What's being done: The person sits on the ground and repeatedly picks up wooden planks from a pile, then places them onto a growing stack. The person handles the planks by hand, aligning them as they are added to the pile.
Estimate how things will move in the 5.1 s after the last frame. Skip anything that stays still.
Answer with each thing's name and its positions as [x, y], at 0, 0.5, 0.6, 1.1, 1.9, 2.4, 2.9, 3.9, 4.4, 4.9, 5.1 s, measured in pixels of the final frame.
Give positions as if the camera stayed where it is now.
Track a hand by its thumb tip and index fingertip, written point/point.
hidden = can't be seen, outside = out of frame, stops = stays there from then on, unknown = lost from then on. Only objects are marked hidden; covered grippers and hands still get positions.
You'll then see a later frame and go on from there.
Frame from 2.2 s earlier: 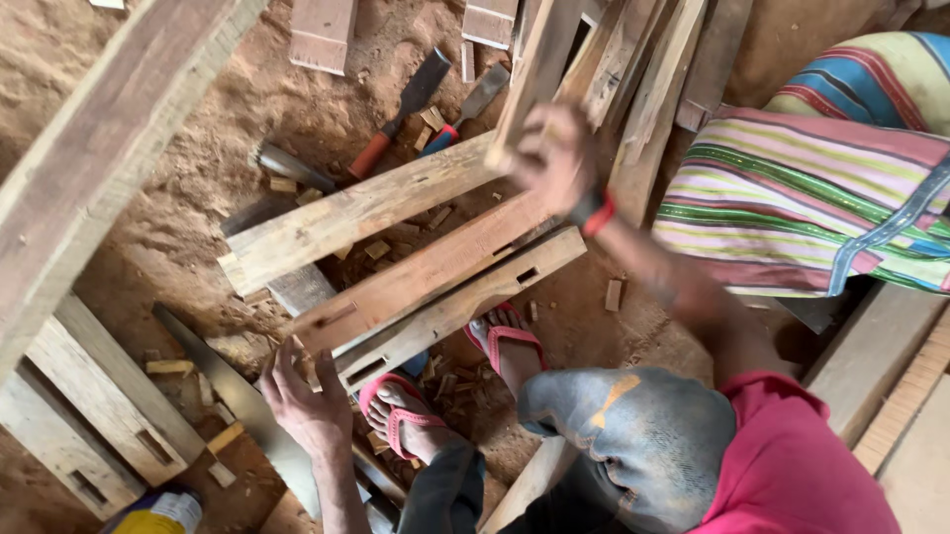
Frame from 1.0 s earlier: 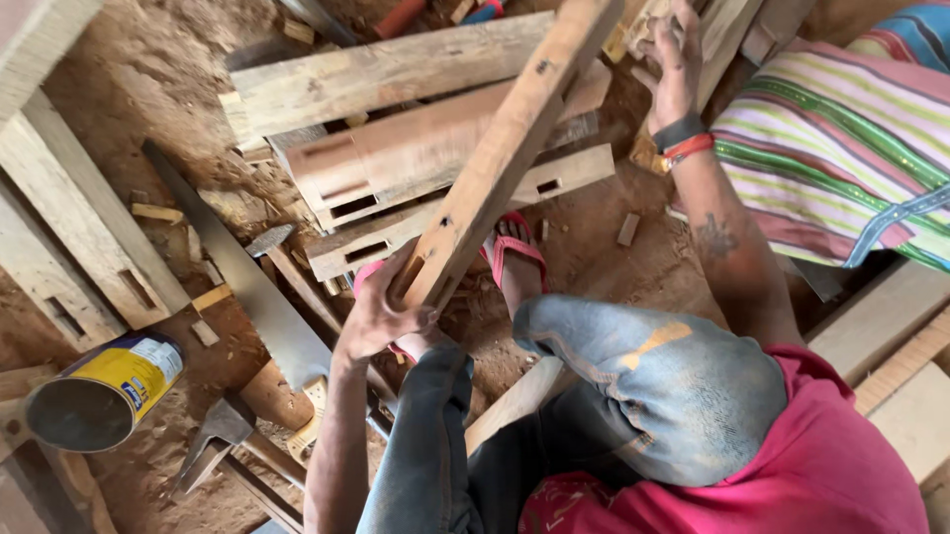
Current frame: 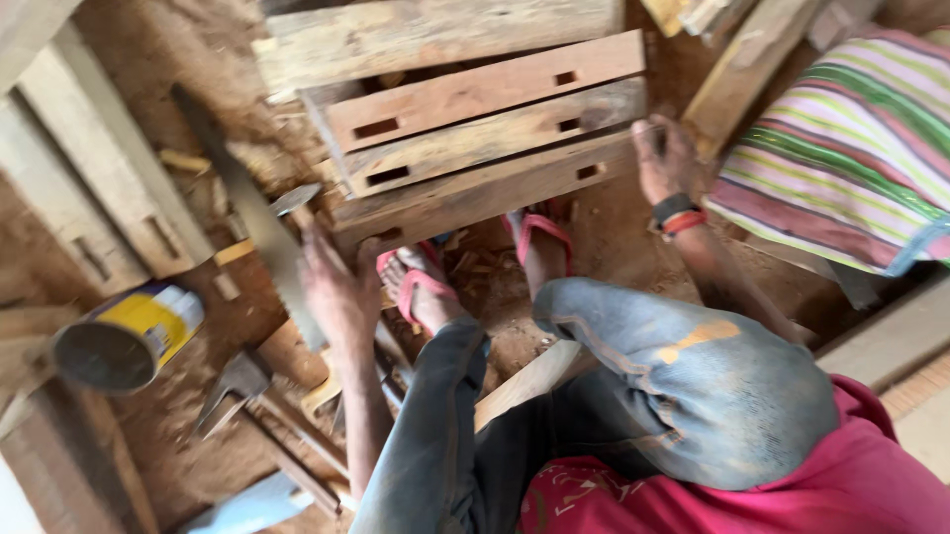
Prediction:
dark grey-brown mortised plank: [490, 193] [486, 189] [474, 189] [481, 188] [495, 144] [495, 147] [513, 167] [501, 174] [515, 117] [473, 131] [473, 181]
left hand: [373, 240]/[312, 220] [351, 228]/[342, 230] [336, 225]/[315, 222] [331, 222]/[308, 206] [355, 185]/[315, 157] [350, 178]/[326, 159] [364, 213]/[345, 189] [387, 228]/[359, 185] [399, 211]/[369, 172] [368, 199]/[357, 183] [370, 202]/[373, 190]
right hand: [638, 124]/[655, 118] [640, 120]/[645, 132] [636, 121]/[642, 129] [633, 126]/[640, 127] [645, 95]/[652, 73] [647, 91]/[648, 73] [649, 121]/[659, 118] [650, 126]/[659, 119] [620, 57]/[641, 23] outside outside

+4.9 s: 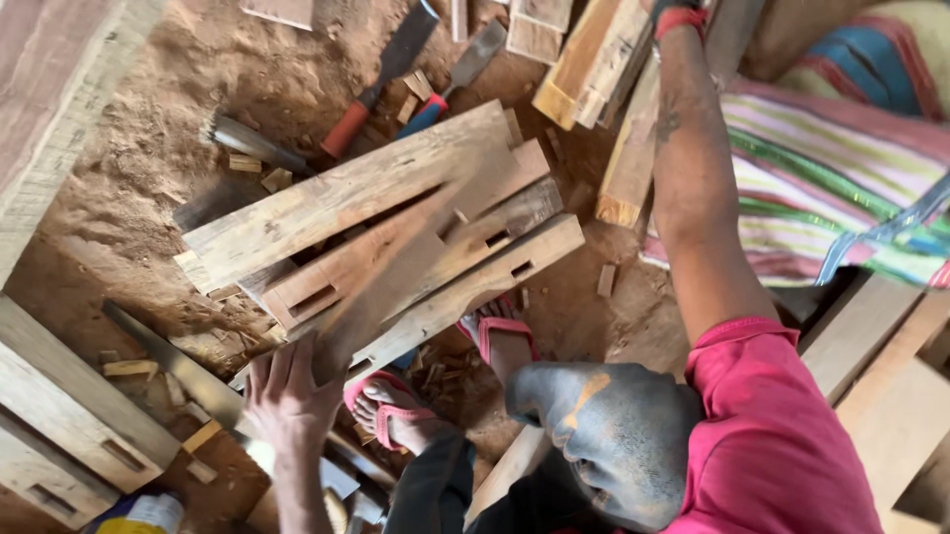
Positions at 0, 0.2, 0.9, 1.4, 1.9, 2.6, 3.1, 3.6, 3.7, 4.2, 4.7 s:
dark grey-brown mortised plank: [408, 260] [421, 308] [405, 354] [405, 354] [405, 354] [414, 350] [412, 342] [421, 312] [417, 314] [424, 392] [192, 446]
orange-brown mortised plank: hidden outside [471, 250] [376, 292] [382, 294] [395, 330] [401, 325] [406, 318] [405, 308] [382, 407] outside
left hand: [324, 345]/[309, 335] [326, 349]/[327, 337] [435, 347]/[403, 312] [279, 343]/[259, 296] [241, 352]/[237, 336] [295, 384]/[239, 376] [288, 380]/[235, 378] [366, 357]/[301, 324] [393, 348]/[372, 284] [406, 347]/[415, 286] [280, 434]/[182, 466]
right hand: outside outside [438, 374]/[411, 347] [536, 144]/[547, 98] [538, 136]/[546, 135] [544, 214]/[555, 188] [545, 216]/[553, 193] [544, 229]/[552, 201] [546, 229]/[554, 202] [573, 199]/[570, 176] [556, 221]/[552, 201]

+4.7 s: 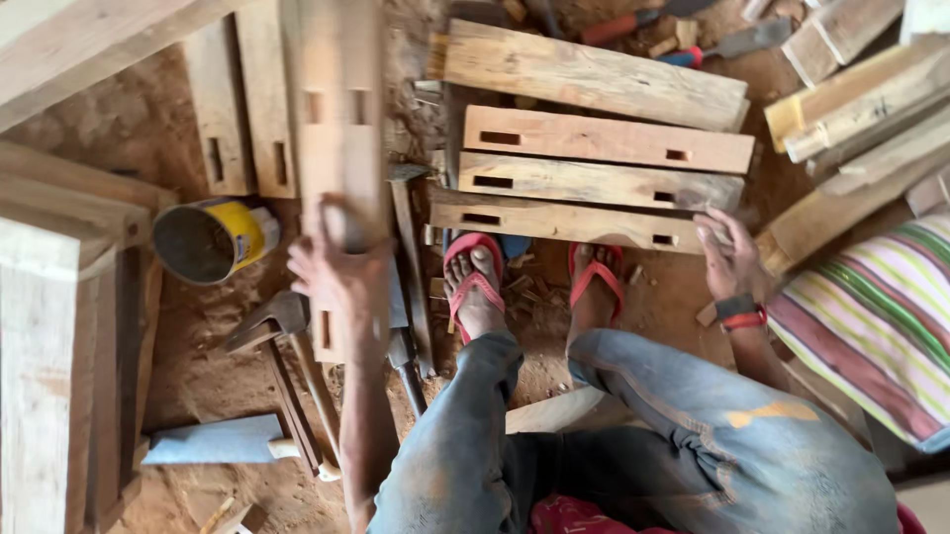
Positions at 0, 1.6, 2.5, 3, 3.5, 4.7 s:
dark grey-brown mortised plank: [361, 171] [261, 68] [270, 141] stops
orange-brown mortised plank: [319, 171] [217, 82] [232, 160] stops
pale yellow mortised plank with a round knot: hidden [896, 70] [638, 118] [528, 203] [497, 263] [563, 226]
left hand: [384, 237]/[313, 201] [279, 110]/[228, 73] [477, 208]/[461, 165] [395, 166]/[374, 128] [383, 213]/[360, 194] [445, 221]/[403, 186]
right hand: [704, 232]/[710, 214] [890, 59]/[882, 62] [624, 265]/[653, 208] [657, 263]/[667, 221] [618, 331]/[616, 279] [721, 232]/[716, 234]

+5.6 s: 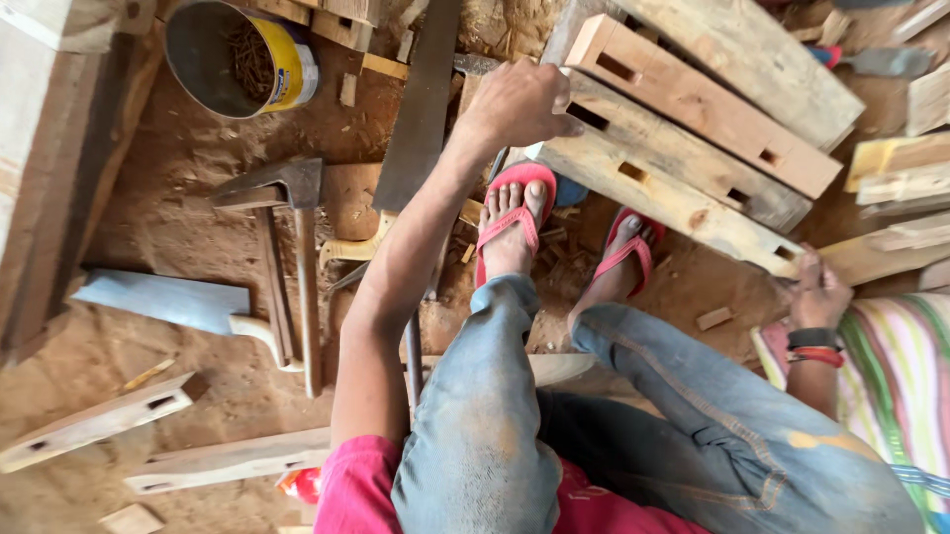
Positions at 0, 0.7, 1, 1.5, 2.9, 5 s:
pale yellow mortised plank with a round knot: [668, 200] [640, 204] [637, 206] [669, 202] [663, 246] [664, 188]
left hand: [575, 133]/[560, 98] [536, 157]/[543, 101] [536, 158]/[541, 100] [552, 118]/[556, 89] [514, 252]/[525, 201] [545, 179]/[568, 119]
right hand: [813, 247]/[800, 239] [794, 253]/[795, 242] [789, 263]/[780, 263] [808, 254]/[796, 258] [846, 274]/[843, 273] unknown

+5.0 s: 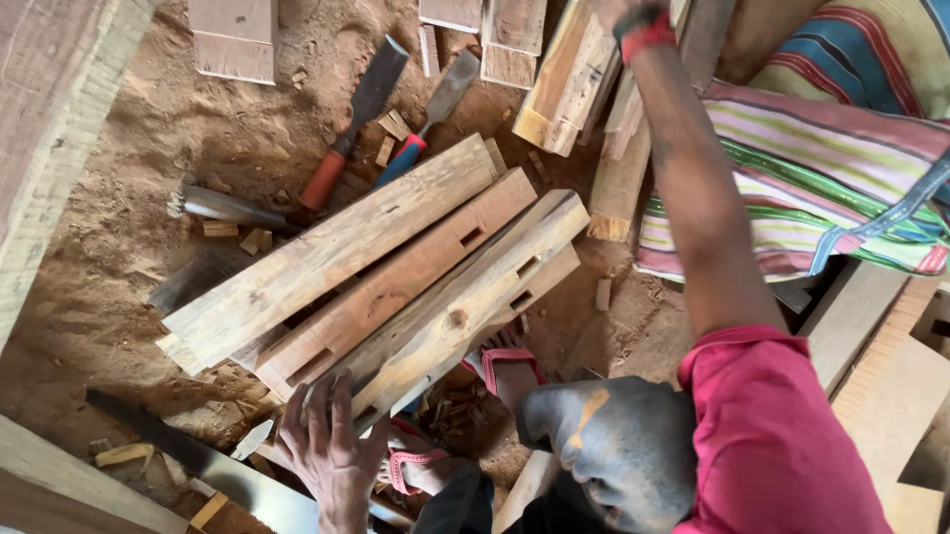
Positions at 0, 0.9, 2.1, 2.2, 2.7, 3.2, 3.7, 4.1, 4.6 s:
mottled tan mortised plank: hidden [632, 117] [417, 287] [421, 286] [463, 295] [462, 291] [433, 263] stops
left hand: [386, 405]/[343, 374] [388, 397]/[334, 364] [318, 429]/[242, 403] [328, 439]/[251, 415] [322, 432]/[300, 419] [319, 427]/[279, 410] [306, 386]/[265, 377] [358, 407]/[284, 407] [377, 395]/[279, 405]

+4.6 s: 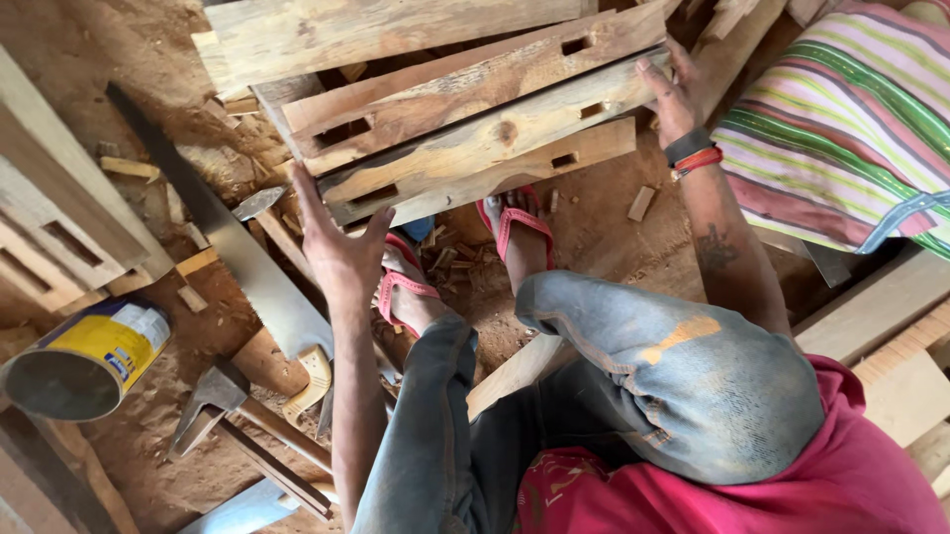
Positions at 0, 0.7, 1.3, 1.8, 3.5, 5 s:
pale yellow mortised plank with a round knot: [494, 136] [510, 231] [490, 217] stops
mottled tan mortised plank: [482, 89] [493, 192] [465, 79] [444, 80] [409, 20] [423, 74]
left hand: [389, 211]/[293, 171] [409, 287]/[328, 252] [336, 209]/[245, 165] [326, 189]/[243, 143] [273, 88]/[178, 56] [303, 169]/[217, 128]
right hand: [642, 56]/[653, 25] [646, 172]/[658, 151] [654, 62]/[666, 37] [612, 72]/[644, 22] unknown

